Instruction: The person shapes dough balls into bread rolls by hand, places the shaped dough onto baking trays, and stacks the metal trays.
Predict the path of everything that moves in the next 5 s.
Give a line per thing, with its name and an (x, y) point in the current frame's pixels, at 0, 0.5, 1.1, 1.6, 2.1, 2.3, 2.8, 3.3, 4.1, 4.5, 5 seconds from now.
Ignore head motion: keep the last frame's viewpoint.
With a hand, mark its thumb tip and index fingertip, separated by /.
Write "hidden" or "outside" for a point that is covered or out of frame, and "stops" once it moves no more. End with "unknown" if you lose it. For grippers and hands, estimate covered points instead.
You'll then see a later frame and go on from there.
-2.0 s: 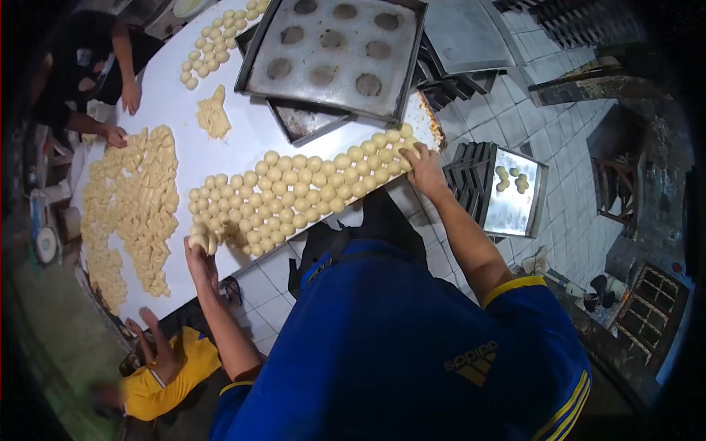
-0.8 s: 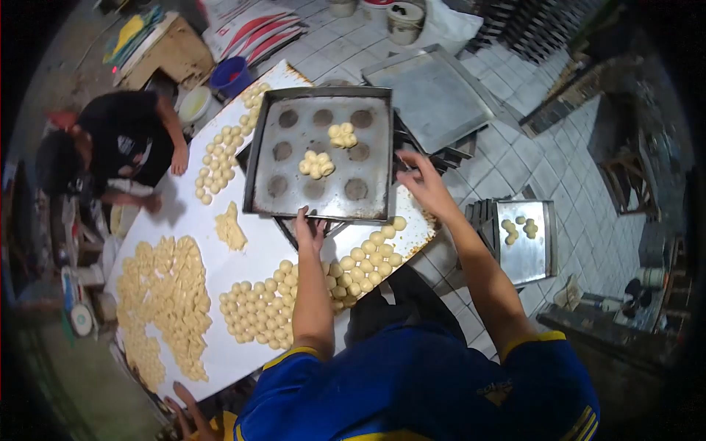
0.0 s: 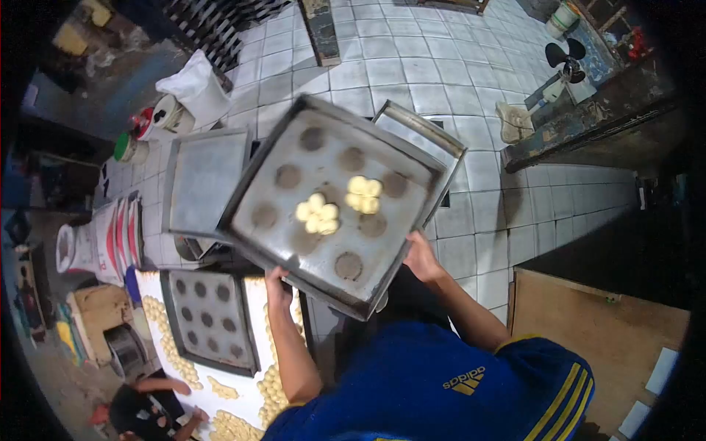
metal baking tray with brown spots: (331, 204) (410, 150) (402, 162) (404, 173) stops
stack of metal trays holding dough: (425, 138) (425, 138) (425, 138) (425, 138) (425, 138) (425, 138) (401, 212) (400, 210) (397, 215) (395, 216) (402, 213)
flower-shaped cluster of dough balls: (317, 214) (401, 138) (392, 156) stops
cluster of dough balls: (364, 194) (431, 152) (416, 172) stops
left hand: (283, 268)/(286, 264) (353, 248)/(338, 237) (337, 361)/(329, 355) (348, 234)/(341, 230) (368, 241)/(359, 242) (376, 247)/(368, 247) (396, 223)/(385, 222) (396, 220)/(389, 217) (343, 204)/(342, 200) (350, 197)/(356, 194) (365, 201)/(366, 199)
right hand: (405, 237)/(397, 225) (420, 187)/(417, 188) (413, 205)/(407, 209) (473, 213)/(466, 216) (455, 232)/(454, 235) (428, 232)/(428, 227) (422, 223)/(417, 226) (422, 223)/(418, 225) (448, 218)/(443, 220) (439, 208)/(433, 208) (445, 201)/(439, 201)

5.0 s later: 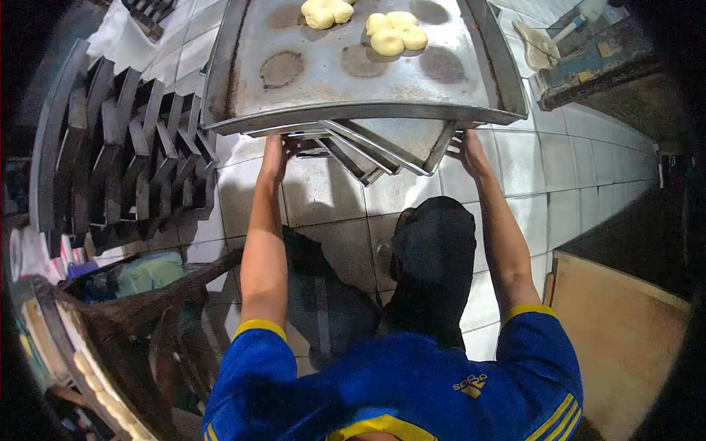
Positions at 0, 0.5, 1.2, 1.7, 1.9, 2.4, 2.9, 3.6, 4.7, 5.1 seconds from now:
metal baking tray with brown spots: (362, 46) (356, 34) (355, 49) (352, 43) (358, 44) (362, 46) (355, 41) (357, 44) (363, 36) (365, 38)
left hand: (281, 123)/(291, 123) (360, 166)/(360, 163) (361, 172)/(352, 173) (383, 173)/(339, 152) (388, 173)/(344, 150) (249, 141)/(250, 133) (375, 168)/(337, 164) (372, 177)/(334, 154) (344, 177)/(310, 162) (435, 166)/(357, 139)
right hand: (465, 121)/(448, 124) (461, 115)/(445, 123) (464, 127)/(447, 133) (466, 123)/(452, 124) (464, 125)/(457, 123) (494, 128)/(479, 123) (469, 130)/(461, 123) (470, 132)/(462, 127) (493, 117)/(480, 109) (493, 117)/(478, 111)

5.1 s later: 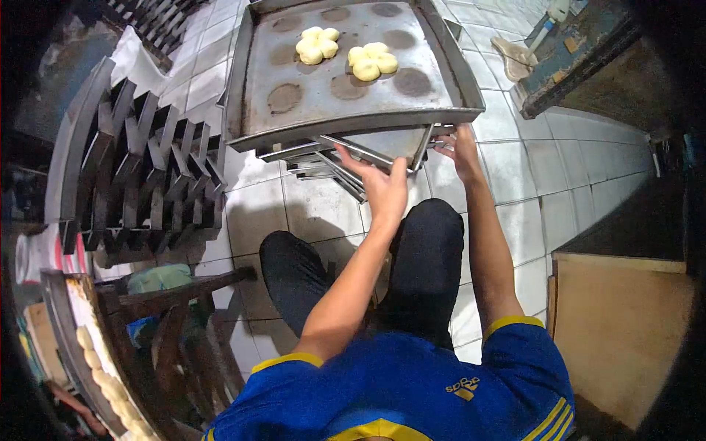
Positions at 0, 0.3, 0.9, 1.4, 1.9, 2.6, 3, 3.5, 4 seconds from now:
metal baking tray with brown spots: (345, 66) (338, 59) (337, 58) (338, 55) (325, 47) stops
stack of metal trays holding dough: (359, 157) (351, 150) (348, 157) (340, 163) stops
cluster of dough balls: hidden hidden hidden hidden hidden (104, 407) (105, 413) (59, 389) (56, 336)
elongated bunch of dough balls: hidden hidden hidden hidden hidden (126, 393) (126, 393) (126, 393) (119, 377)
left hand: (401, 157)/(339, 143) (366, 161)/(311, 142) (218, 110)/(225, 108) (245, 134)/(232, 128) (193, 147)/(191, 156) outside unknown
right hand: (459, 119)/(448, 118) (461, 118)/(449, 115) (462, 108)/(451, 104) (477, 93)/(465, 95) (514, 102)/(506, 121) (157, 248)/(170, 223) (112, 433)/(94, 422) unknown

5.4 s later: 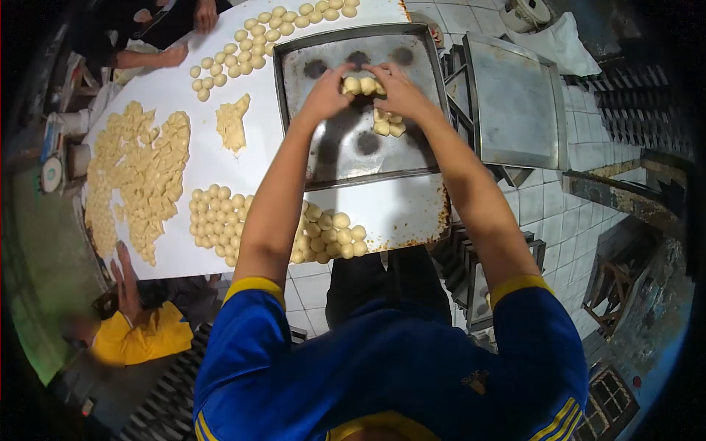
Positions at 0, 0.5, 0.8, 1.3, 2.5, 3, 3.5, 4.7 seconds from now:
metal baking tray with black spots: (360, 108) (364, 105) (363, 103) (460, 199) (508, 286) (516, 286) stops
cluster of dough balls: (388, 122) (389, 122) (396, 120) (484, 225) (507, 303) stops
elongated bunch of dough balls: (362, 85) (353, 87) (354, 79) (458, 160) (513, 278) stops
left hand: (353, 99)/(351, 75) (298, 149)/(287, 143) (289, 147)/(276, 120) (382, 282)/(364, 239) (397, 300)/(397, 279) (312, 301)/(300, 288) (247, 276)/(223, 258) (232, 268)/(229, 255)
right hand: (378, 103)/(371, 75) (445, 214)/(446, 207) (428, 221)/(422, 210) (461, 298)/(467, 272) (489, 325)/(485, 324) (465, 304)/(460, 307) (397, 276)/(397, 272) (359, 273)/(361, 257)

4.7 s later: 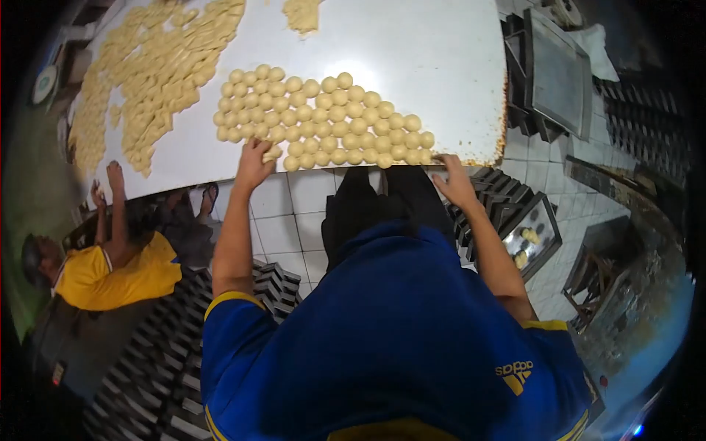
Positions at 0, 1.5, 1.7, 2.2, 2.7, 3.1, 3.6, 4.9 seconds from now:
plain shiny metal baking tray: (558, 73) (558, 73) (549, 78) (568, 114) (552, 249) (538, 252) (545, 245) hidden
stack of empty metal trays: (521, 88) (521, 88) (521, 88) (521, 88) (521, 88) (521, 88) (521, 88) (495, 79)
cluster of dough balls: (266, 151) (580, 77) (580, 77) (604, 126) (572, 246) (553, 250) (556, 240) hidden
cluster of dough balls: (435, 159) (584, 90) (589, 92) (610, 145) (561, 263) (542, 265) (546, 254) hidden
left hand: (270, 161)/(270, 144) (571, 89)/(578, 72) (544, 86)/(536, 68) (553, 137)/(550, 123) (568, 202)/(568, 188) (522, 157)/(524, 145) (534, 143)/(532, 134) (464, 75)/(461, 79)
right hand: (435, 176)/(438, 158) (580, 98)/(588, 91) (584, 124)/(587, 121) (585, 186)/(574, 178) (533, 266)/(532, 263) (514, 263)/(513, 261) (523, 253)/(519, 248) unknown

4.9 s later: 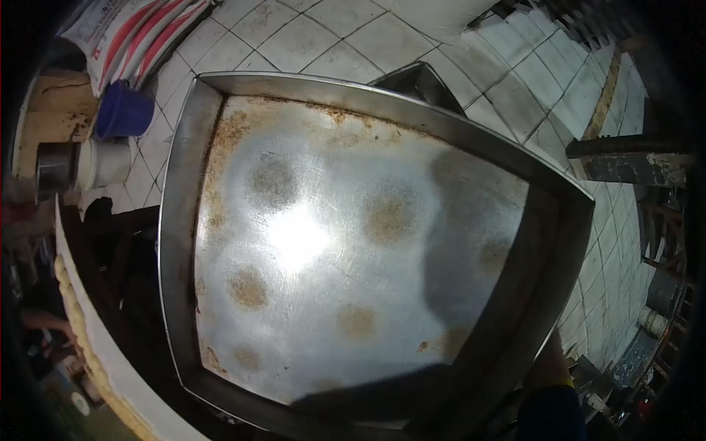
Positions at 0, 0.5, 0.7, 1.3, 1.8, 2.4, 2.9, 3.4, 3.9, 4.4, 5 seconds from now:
stack of empty metal trays: (359, 248) (392, 234) (426, 261) hidden outside outside hidden hidden hidden hidden hidden
left hand: (293, 332)/(300, 329) (301, 339)/(310, 334) (294, 369)/(304, 361) outside/(149, 438) outside/(152, 436) outside outside outside outside outside unknown

